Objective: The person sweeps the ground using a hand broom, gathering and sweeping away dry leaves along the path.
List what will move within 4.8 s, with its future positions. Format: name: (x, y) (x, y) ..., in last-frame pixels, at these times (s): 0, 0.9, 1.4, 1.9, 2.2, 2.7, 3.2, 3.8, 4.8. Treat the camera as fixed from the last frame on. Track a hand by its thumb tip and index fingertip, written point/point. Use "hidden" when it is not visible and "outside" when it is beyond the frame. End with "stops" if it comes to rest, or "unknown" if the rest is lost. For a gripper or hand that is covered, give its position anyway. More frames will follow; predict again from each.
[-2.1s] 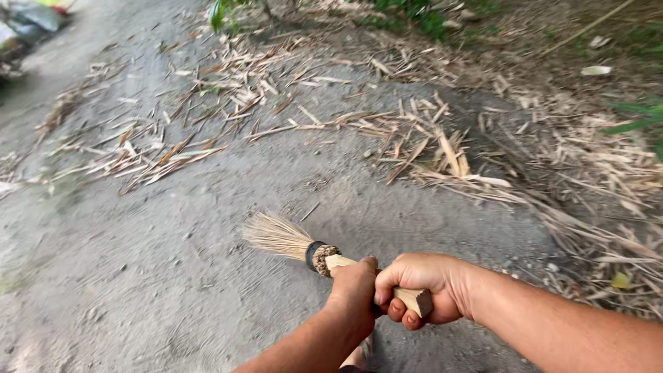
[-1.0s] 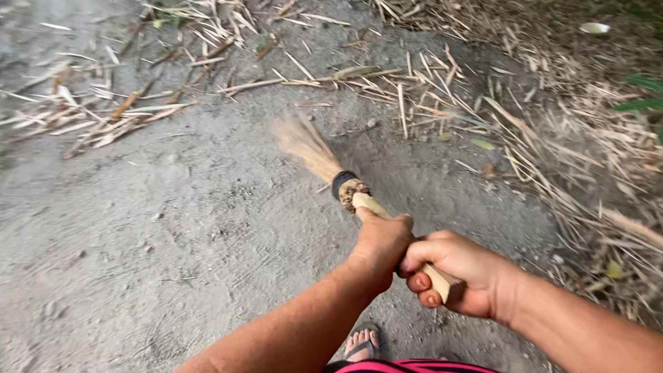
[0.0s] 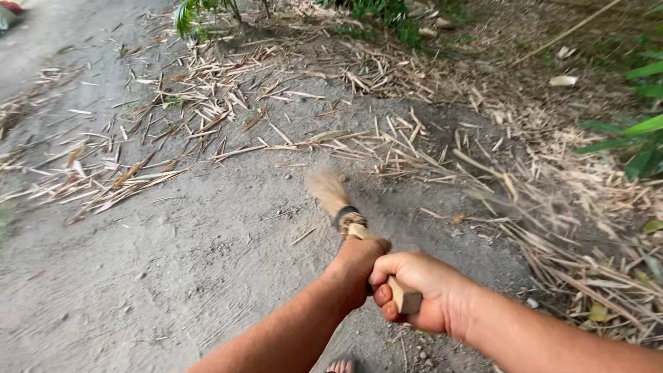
hand broom with wooden handle: (350, 222) (377, 190) (257, 242) (314, 175) (231, 167) (221, 207) (296, 137) (138, 214) (79, 204)
left hand: (391, 244)/(389, 248) (410, 217)/(411, 229) (303, 244)/(308, 251) (339, 190)/(337, 203) (266, 175)/(275, 185) (263, 202)/(269, 210) (315, 155)/(315, 162) (181, 207)/(192, 213) (130, 196)/(140, 202)
right hand: (374, 279)/(381, 278) (379, 241)/(380, 243) (303, 276)/(307, 271) (296, 214)/(299, 213) (246, 207)/(247, 207) (253, 217)/(256, 215) (283, 167)/(285, 167) (185, 217)/(187, 215) (115, 202)/(117, 203)

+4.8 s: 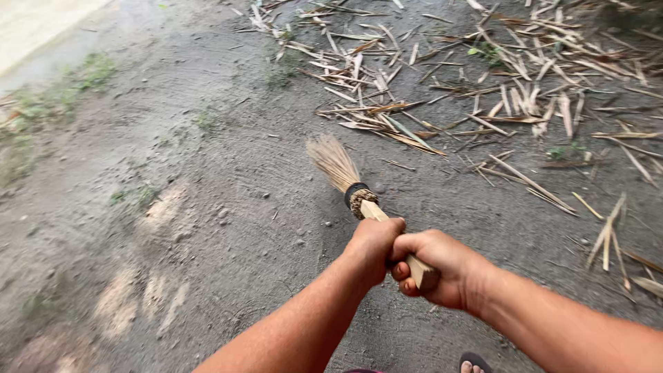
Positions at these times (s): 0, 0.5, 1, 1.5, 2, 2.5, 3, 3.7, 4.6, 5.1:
hand broom with wooden handle: (360, 199) (527, 222) (496, 176) (462, 183) (373, 102) (303, 150) (421, 154) (347, 120) (311, 86) (361, 137)
left hand: (403, 224)/(403, 232) (552, 262)/(551, 271) (510, 207)/(500, 222) (487, 216)/(484, 225) (369, 127)/(368, 135) (344, 169)/(339, 170) (408, 193)/(408, 193) (358, 142)/(354, 144) (321, 109)/(317, 115) (373, 165)/(371, 171)
right hand: (395, 252)/(395, 252) (527, 266)/(531, 264) (499, 233)/(494, 232) (461, 221)/(462, 224) (443, 174)/(448, 172) (437, 104)/(457, 97) (452, 94)/(457, 114) (491, 131)/(502, 141) (441, 101)/(442, 89) (402, 104)/(409, 96)

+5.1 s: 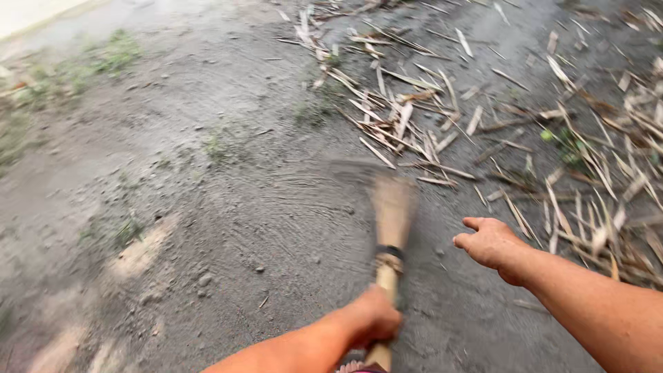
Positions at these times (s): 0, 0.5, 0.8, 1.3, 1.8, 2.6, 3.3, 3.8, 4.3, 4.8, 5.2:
hand broom with wooden handle: (390, 260) (348, 190) (298, 161) (476, 222) (425, 140) (393, 179) (305, 94) (336, 120) (432, 89) (311, 50) (335, 105)
left hand: (398, 310)/(393, 313) (346, 245)/(343, 235) (320, 186)/(317, 186) (463, 252)/(454, 255) (412, 184)/(404, 184) (406, 214)/(402, 214) (315, 120)/(312, 122) (352, 145)/(348, 146) (413, 114)/(410, 119) (322, 65)/(318, 66) (347, 133)/(344, 134)
right hand: (457, 243)/(466, 223) (420, 190)/(433, 154) (420, 183)/(428, 155) (495, 202)/(493, 192) (488, 142)/(488, 135) (428, 133)/(432, 136) (398, 85)/(405, 83) (431, 91)/(434, 90) (450, 59)/(452, 54) (419, 65)/(422, 59) (396, 76)/(402, 72)

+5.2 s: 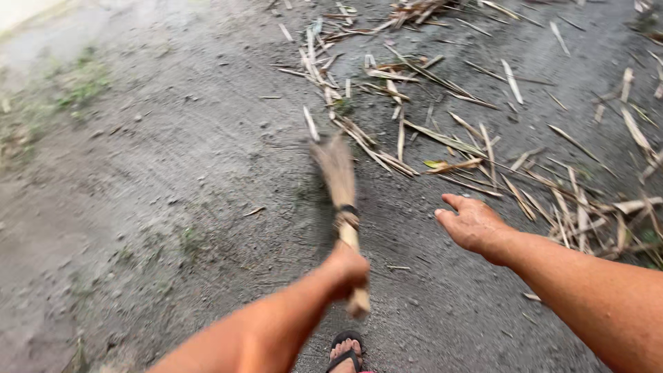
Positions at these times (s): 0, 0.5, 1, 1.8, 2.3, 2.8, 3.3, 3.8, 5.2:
hand broom with wooden handle: (346, 218) (326, 204) (308, 177) (304, 152) (408, 177) (313, 98) (372, 131) (285, 92) (278, 87)
left hand: (362, 265)/(357, 261) (309, 260)/(313, 251) (305, 206)/(303, 206) (323, 182)/(320, 184) (392, 203)/(383, 208) (316, 122)/(311, 128) (365, 159)/(364, 159) (289, 127)/(288, 129) (293, 106)/(291, 108)
right hand: (439, 212)/(445, 194) (371, 165)/(375, 144) (406, 195)/(412, 176) (381, 134)/(387, 115) (436, 123)/(436, 106) (446, 120)/(445, 107) (405, 112)/(410, 105) (362, 89)/(366, 76) (376, 86)/(379, 76)

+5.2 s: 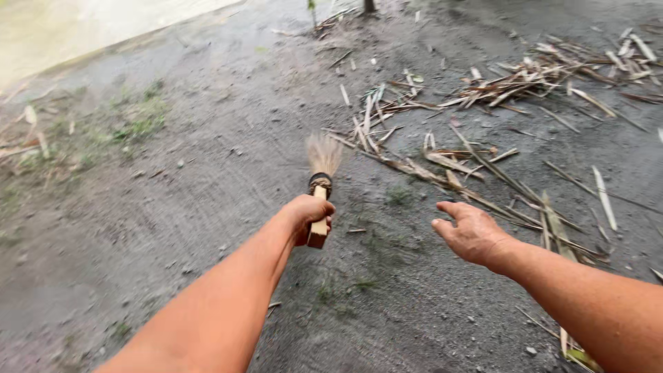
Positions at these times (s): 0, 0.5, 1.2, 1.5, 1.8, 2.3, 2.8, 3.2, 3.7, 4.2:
hand broom with wooden handle: (320, 186) (466, 228) (335, 147) (339, 160) (416, 199) (345, 131) (386, 162) (506, 172) (406, 103) (364, 130)
left hand: (333, 210)/(330, 211) (452, 256)/(446, 257) (339, 177)/(334, 179) (347, 187)/(342, 187) (404, 235)/(402, 231) (337, 166)/(337, 163) (387, 201)/(382, 199) (472, 201)/(472, 202) (399, 133)/(396, 135) (370, 154)/(368, 154)
right hand: (436, 222)/(441, 202) (523, 223)/(525, 205) (483, 192)/(488, 179) (457, 197)/(463, 187) (435, 171)/(441, 162) (421, 137)/(427, 125) (439, 138)/(443, 127) (503, 140)/(509, 128) (523, 128)/(525, 117) (466, 137)/(471, 127)

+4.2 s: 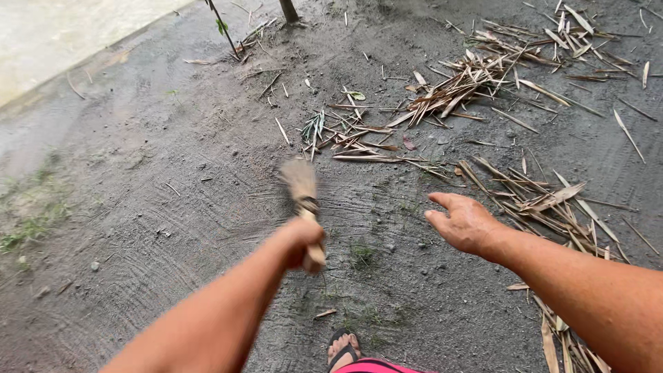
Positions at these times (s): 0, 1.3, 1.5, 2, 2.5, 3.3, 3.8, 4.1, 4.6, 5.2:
hand broom with wooden handle: (307, 208) (280, 194) (353, 220) (338, 172) (346, 181) (391, 130) (305, 147) (412, 187) (326, 103) (359, 154)
left hand: (319, 238)/(318, 236) (294, 226)/(289, 227) (350, 270)/(346, 265) (328, 226)/(329, 217) (362, 209)/(359, 211) (376, 172)/(375, 168) (311, 162)/(307, 163) (394, 219)/(394, 217) (313, 144)/(314, 142) (368, 190)/(357, 189)
right hand: (429, 214)/(432, 193) (374, 191)/(377, 174) (362, 182)/(365, 165) (379, 168)/(382, 151) (452, 185)/(454, 170) (478, 149)/(480, 132) (436, 174)/(439, 163) (405, 141)/(410, 129) (415, 112)/(423, 95) (444, 147)/(453, 134)

